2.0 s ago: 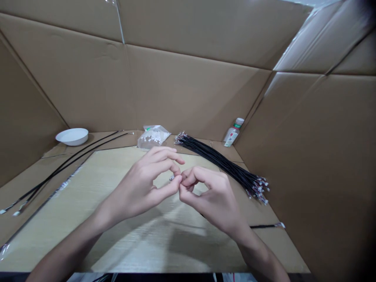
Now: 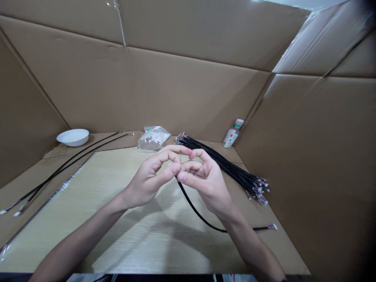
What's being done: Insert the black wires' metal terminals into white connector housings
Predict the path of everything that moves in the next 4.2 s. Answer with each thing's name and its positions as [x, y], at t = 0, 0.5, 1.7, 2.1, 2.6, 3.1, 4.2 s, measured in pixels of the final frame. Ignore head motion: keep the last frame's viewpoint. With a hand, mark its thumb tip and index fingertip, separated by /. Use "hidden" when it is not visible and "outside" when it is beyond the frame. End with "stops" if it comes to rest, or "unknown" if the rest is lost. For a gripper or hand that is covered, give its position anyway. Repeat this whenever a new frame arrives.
black wire cable: [211, 226] [214, 221] [215, 220] [215, 222] [211, 210] [197, 190] [235, 209]
left hand: [180, 164]/[180, 174] [183, 166]/[181, 163] [185, 166]/[182, 168] [183, 169]/[180, 170] [183, 169]/[179, 167] [180, 159]/[176, 157] [185, 171]/[180, 173]
right hand: [177, 176]/[190, 160] [185, 168]/[201, 157] [182, 177]/[199, 159] [181, 172]/[199, 158] [185, 167]/[207, 161] [179, 166]/[177, 169] [186, 171]/[189, 179]

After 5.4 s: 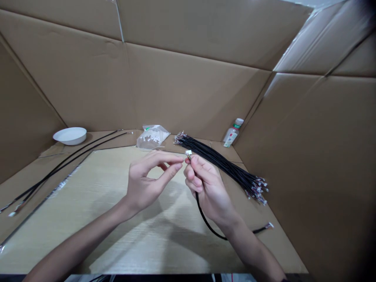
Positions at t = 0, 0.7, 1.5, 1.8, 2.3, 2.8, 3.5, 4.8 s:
black wire cable: [213, 231] [213, 235] [203, 214] [230, 217] [242, 226] [238, 223] [195, 201] [217, 226]
white connector housing: [189, 153] [189, 152] [184, 157] [179, 161] [170, 170] [170, 171] [171, 173] [185, 170]
left hand: [179, 165]/[184, 161] [176, 165]/[183, 160] [177, 166]/[180, 164] [174, 162]/[175, 162] [170, 163]/[174, 162] [169, 165]/[169, 167] [172, 168]/[170, 177] [185, 169]/[187, 177]
right hand: [191, 155]/[188, 165] [192, 156]/[192, 164] [186, 161]/[189, 162] [178, 170]/[175, 169] [174, 167]/[172, 173] [171, 168]/[170, 174] [175, 168]/[175, 176] [186, 172]/[191, 177]

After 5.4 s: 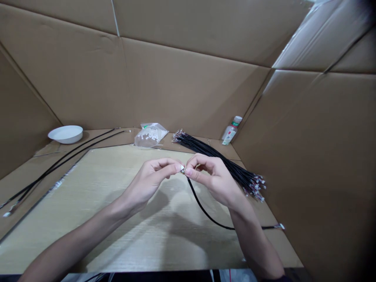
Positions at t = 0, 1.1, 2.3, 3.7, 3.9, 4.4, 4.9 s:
black wire cable: [215, 222] [215, 220] [198, 198] [210, 221] [199, 205] [238, 216] [241, 214]
white connector housing: [182, 168] [183, 167] [181, 165] [176, 164] [175, 161] [180, 171] [181, 177]
left hand: [183, 166]/[184, 171] [184, 166]/[185, 172] [179, 164]/[180, 167] [172, 165]/[176, 163] [171, 161]/[175, 163] [176, 171]/[180, 171] [180, 178]/[184, 178]
right hand: [183, 170]/[188, 176] [184, 169]/[189, 176] [185, 168]/[187, 174] [180, 169]/[176, 167] [178, 168]/[176, 171] [184, 174]/[185, 183] [183, 182]/[186, 191]

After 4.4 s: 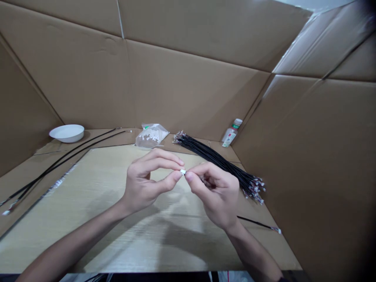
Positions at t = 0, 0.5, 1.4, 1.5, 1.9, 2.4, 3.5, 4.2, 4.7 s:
black wire cable: [240, 217] [243, 215] [211, 212] [215, 218] [210, 205] [252, 221] [202, 186] [199, 192] [213, 228]
white connector housing: [183, 172] [184, 177] [183, 178] [183, 176] [183, 176] [184, 176] [187, 173] [187, 177] [186, 181]
left hand: [179, 172]/[183, 172] [183, 178]/[187, 178] [183, 178]/[186, 180] [182, 176]/[185, 178] [183, 176]/[186, 178] [181, 178]/[186, 177] [184, 174]/[187, 175] [187, 177]/[188, 178] [187, 179]/[188, 183]
right hand: [187, 175]/[187, 184] [186, 183]/[188, 191] [182, 182]/[191, 191] [182, 180]/[190, 189] [182, 180]/[191, 189] [182, 181]/[191, 189] [193, 175]/[192, 181] [192, 181]/[194, 189] [193, 185]/[192, 188]

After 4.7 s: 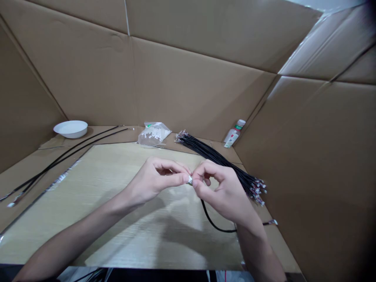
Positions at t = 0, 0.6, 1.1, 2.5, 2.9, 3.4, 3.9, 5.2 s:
black wire cable: [216, 227] [214, 217] [215, 218] [204, 206] [213, 215] [218, 218] stops
white connector housing: [190, 179] [188, 170] [187, 167] [189, 171] [186, 164] [188, 170] stops
left hand: [191, 178]/[192, 182] [188, 171]/[188, 174] [187, 165]/[189, 167] [188, 171]/[188, 170] [187, 160]/[191, 165] [187, 170]/[188, 171] [187, 167]/[187, 170] [186, 171]/[188, 170]
right hand: [196, 184]/[196, 187] [194, 174]/[195, 181] [194, 172]/[198, 180] [190, 174]/[193, 181] [189, 170]/[193, 165] [187, 174]/[192, 177] [191, 174]/[193, 175] [186, 173]/[193, 184]

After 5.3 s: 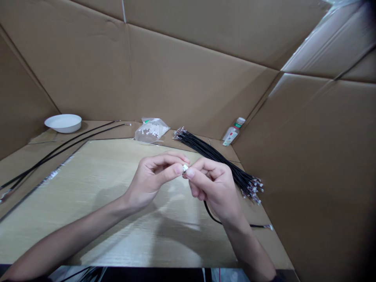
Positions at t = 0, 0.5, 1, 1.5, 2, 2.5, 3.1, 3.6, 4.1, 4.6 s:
black wire cable: [216, 221] [217, 226] [202, 219] [229, 220] [229, 212] [241, 226] [225, 241] outside [219, 228] [212, 212]
white connector housing: [185, 168] [184, 170] [183, 169] [183, 162] [183, 161] [179, 165] [175, 172] [182, 192] [183, 178] [183, 163]
left hand: [183, 167]/[186, 168] [171, 175]/[183, 173] unknown
right hand: [183, 170]/[189, 183] [184, 165]/[181, 181] [185, 164]/[185, 164] [189, 166]/[193, 163] [185, 164]/[191, 159] [182, 169]/[182, 168] [180, 174]/[184, 170] [181, 200]/[192, 207] [188, 182]/[202, 175] [193, 161]/[211, 147]

